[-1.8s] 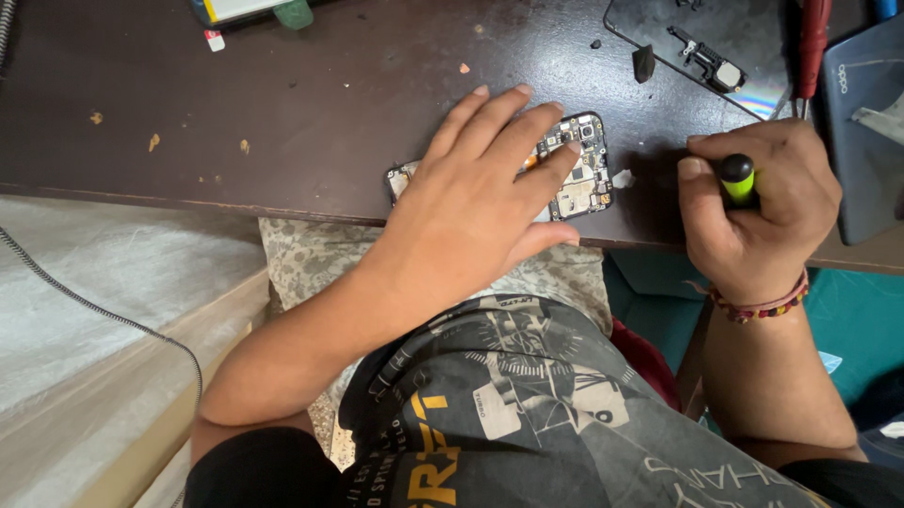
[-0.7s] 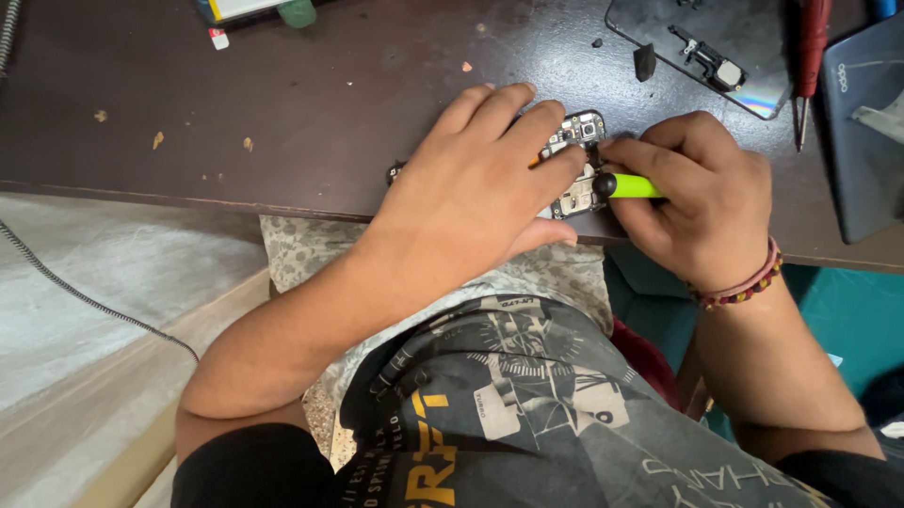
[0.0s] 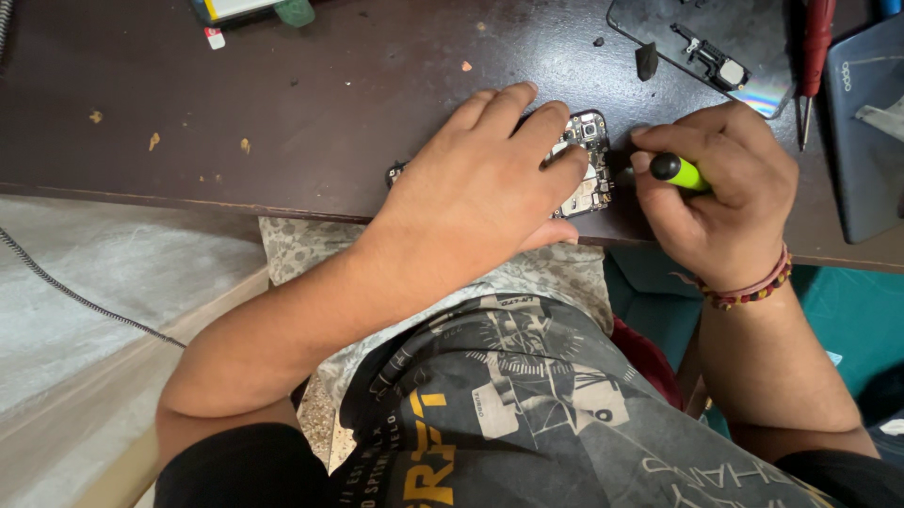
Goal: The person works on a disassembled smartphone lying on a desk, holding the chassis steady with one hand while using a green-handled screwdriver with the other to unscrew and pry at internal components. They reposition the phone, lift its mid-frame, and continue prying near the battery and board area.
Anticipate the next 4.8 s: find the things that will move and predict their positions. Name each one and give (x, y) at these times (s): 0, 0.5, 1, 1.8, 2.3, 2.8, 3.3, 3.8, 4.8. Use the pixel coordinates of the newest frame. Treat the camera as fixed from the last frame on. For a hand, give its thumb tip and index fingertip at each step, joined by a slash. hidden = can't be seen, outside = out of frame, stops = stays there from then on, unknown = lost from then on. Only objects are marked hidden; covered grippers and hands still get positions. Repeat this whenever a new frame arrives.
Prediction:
green-handled screwdriver: (689, 176) (686, 176) (688, 177) (689, 177) (641, 211) (651, 211) (658, 209) (662, 208) (790, 226)
left hand: (562, 241)/(565, 159) (562, 242)/(560, 166) (567, 240)/(567, 154) (567, 242)/(563, 151) (562, 249)/(562, 167) (556, 251)/(564, 177) (558, 250)/(567, 165) (559, 249)/(566, 164) (560, 246)/(556, 168)
right hand: (647, 157)/(650, 143) (646, 158)/(647, 143) (644, 158)/(647, 141) (641, 159)/(648, 144) (605, 202)/(607, 177) (608, 198)/(613, 171) (611, 195)/(618, 166) (614, 190)/(622, 164) (836, 232)/(768, 174)

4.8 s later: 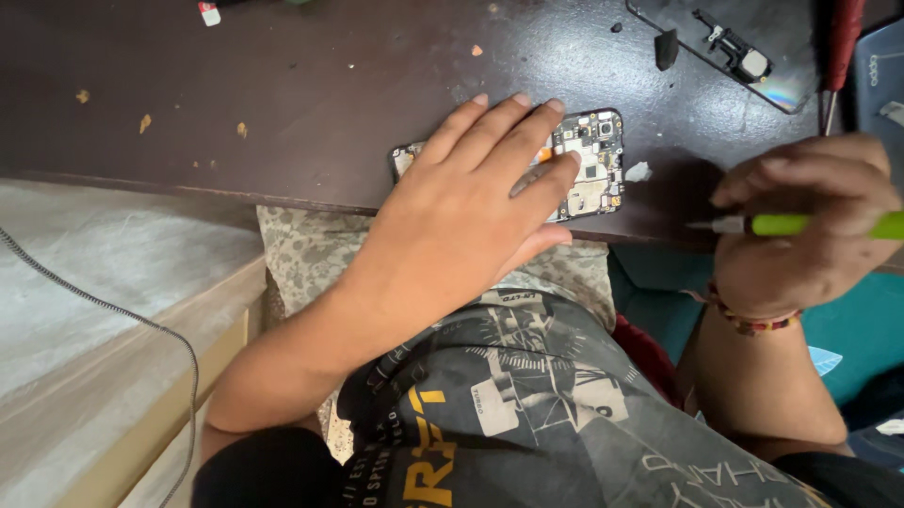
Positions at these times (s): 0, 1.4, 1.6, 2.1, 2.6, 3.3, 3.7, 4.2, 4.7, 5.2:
green-handled screwdriver: (805, 226) (724, 247) (702, 259) (689, 268) (723, 266) (722, 275) (731, 269) (722, 267) (720, 267) (675, 240)
left hand: (566, 242)/(565, 161) (559, 256)/(546, 208) (558, 245)/(557, 188) (560, 239)/(571, 190) (551, 241)/(523, 231) (561, 235)/(580, 189) (560, 237)/(573, 195) stops
right hand: (854, 233)/(783, 172) (645, 220)/(678, 212) (625, 232)/(660, 227) (616, 249)/(648, 239) (651, 243)/(687, 235) (641, 232)/(683, 233) (659, 228)/(698, 230) (650, 232)/(687, 230) (655, 220)/(695, 225) (629, 190)/(643, 181)

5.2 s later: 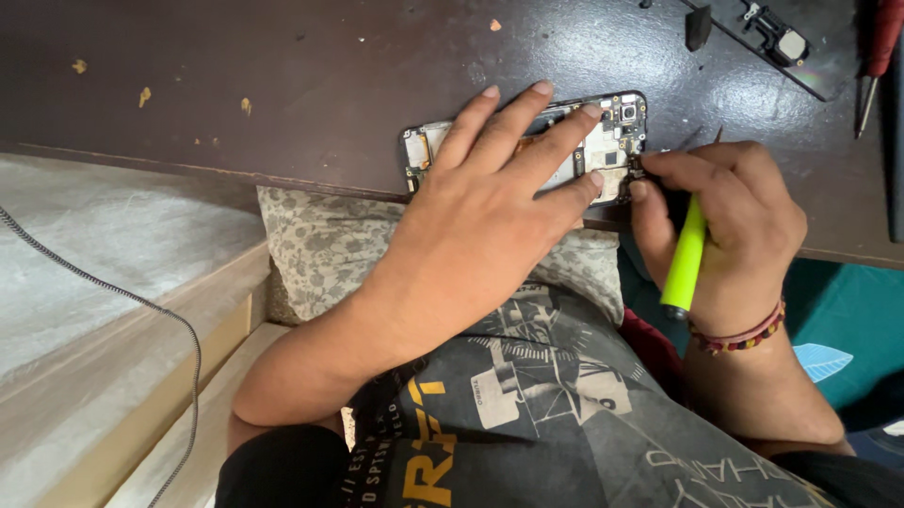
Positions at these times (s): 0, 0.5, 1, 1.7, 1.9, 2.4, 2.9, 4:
green-handled screwdriver: (692, 233) (686, 231) (773, 235) (726, 288) (715, 290) (683, 286) (679, 288) (657, 303)
right hand: (646, 180)/(661, 170) (643, 175)/(657, 178) (733, 175)/(735, 182) (656, 245)/(689, 246) (639, 245)/(673, 250) (609, 245)/(641, 246) (608, 252)/(631, 254) (597, 266)/(621, 276)

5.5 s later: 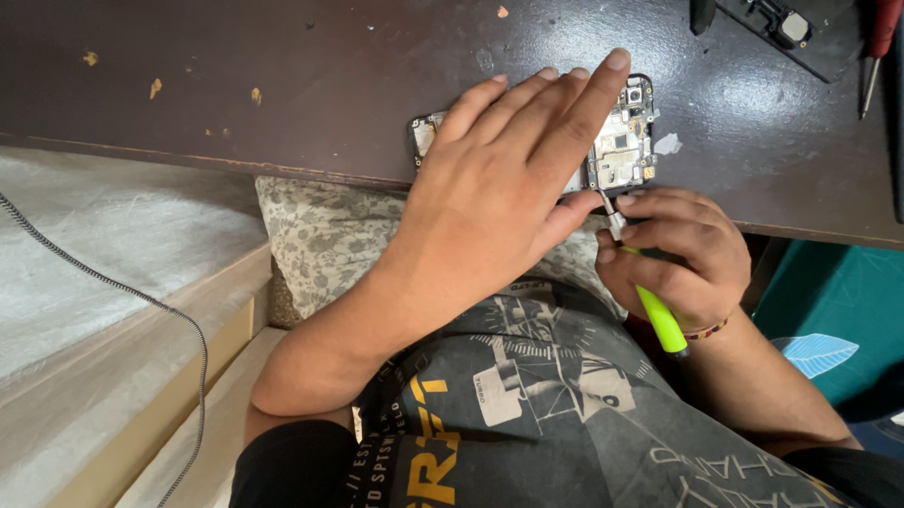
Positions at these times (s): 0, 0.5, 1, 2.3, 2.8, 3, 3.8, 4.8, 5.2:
green-handled screwdriver: (644, 286) (662, 298) (745, 225) (703, 206) (773, 217) (741, 232) (706, 177) (717, 171) (762, 169)
left hand: (593, 200)/(614, 59) (596, 196)/(611, 58) (603, 202)/(591, 36) (599, 198)/(586, 35) (602, 201)/(592, 38) (606, 200)/(593, 33) (603, 199)/(593, 38) (573, 193)/(574, 70) (545, 184)/(517, 166)
right hand: (595, 234)/(617, 260) (615, 247)/(635, 270) (722, 220)/(629, 137) (678, 188)/(598, 135) (684, 206)/(681, 175) (655, 206)/(687, 170) (637, 191)/(675, 145) (640, 186)/(676, 147) (702, 160)/(711, 164)

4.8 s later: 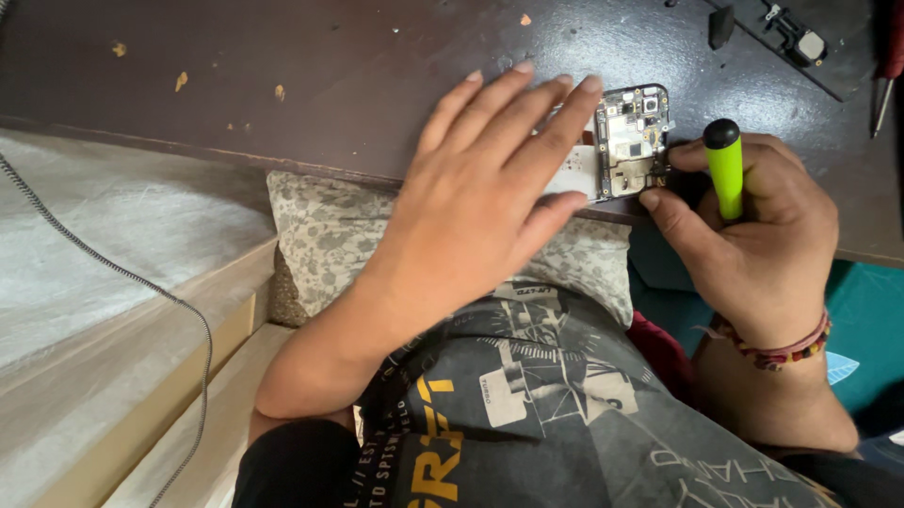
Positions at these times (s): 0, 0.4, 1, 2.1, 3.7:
green-handled screwdriver: (727, 183) (771, 184) (695, 266) (638, 232) (555, 174)
left hand: (584, 200)/(591, 79) (557, 191)/(530, 172) (538, 183)/(509, 178) (543, 180)/(510, 176) (533, 188)/(503, 174)
right hand: (649, 196)/(687, 159) (712, 173)/(721, 176) (620, 225)/(667, 215) (582, 178)/(618, 191) (551, 140)/(567, 118)

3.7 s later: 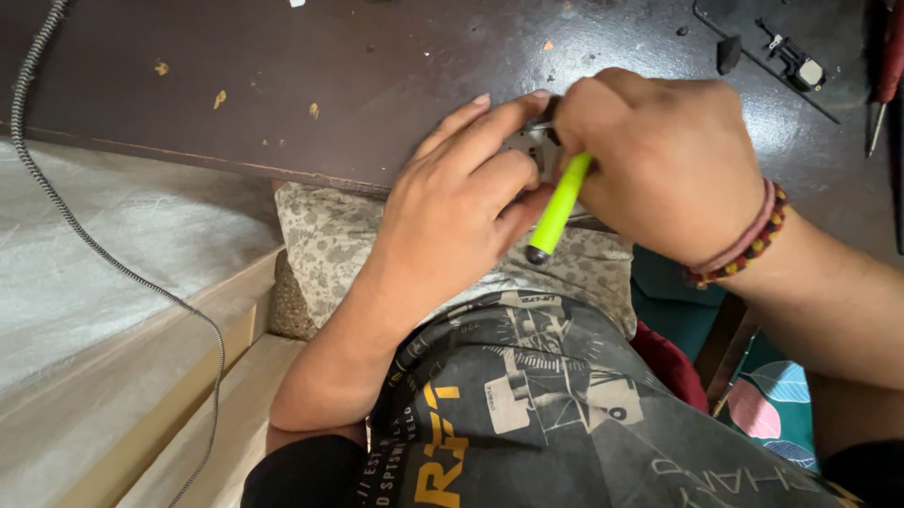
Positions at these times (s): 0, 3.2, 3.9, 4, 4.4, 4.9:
green-handled screwdriver: (568, 188) (770, 276) (713, 260) (712, 251) (654, 260) (665, 271)
opened smartphone chassis: (579, 162) (587, 169) (573, 168) (589, 164) (627, 149) (628, 148)
left hand: (547, 202)/(519, 188) (512, 15)/outside (519, 241)/(496, 134) (539, 246)/(513, 139) (581, 245)/(555, 140) (579, 250)/(607, 144)
right hand: (563, 156)/(581, 135) (763, 217)/(772, 199) (665, 214)/(698, 215) (660, 208)/(690, 210) (600, 224)/(629, 216) (606, 239)/(634, 230)

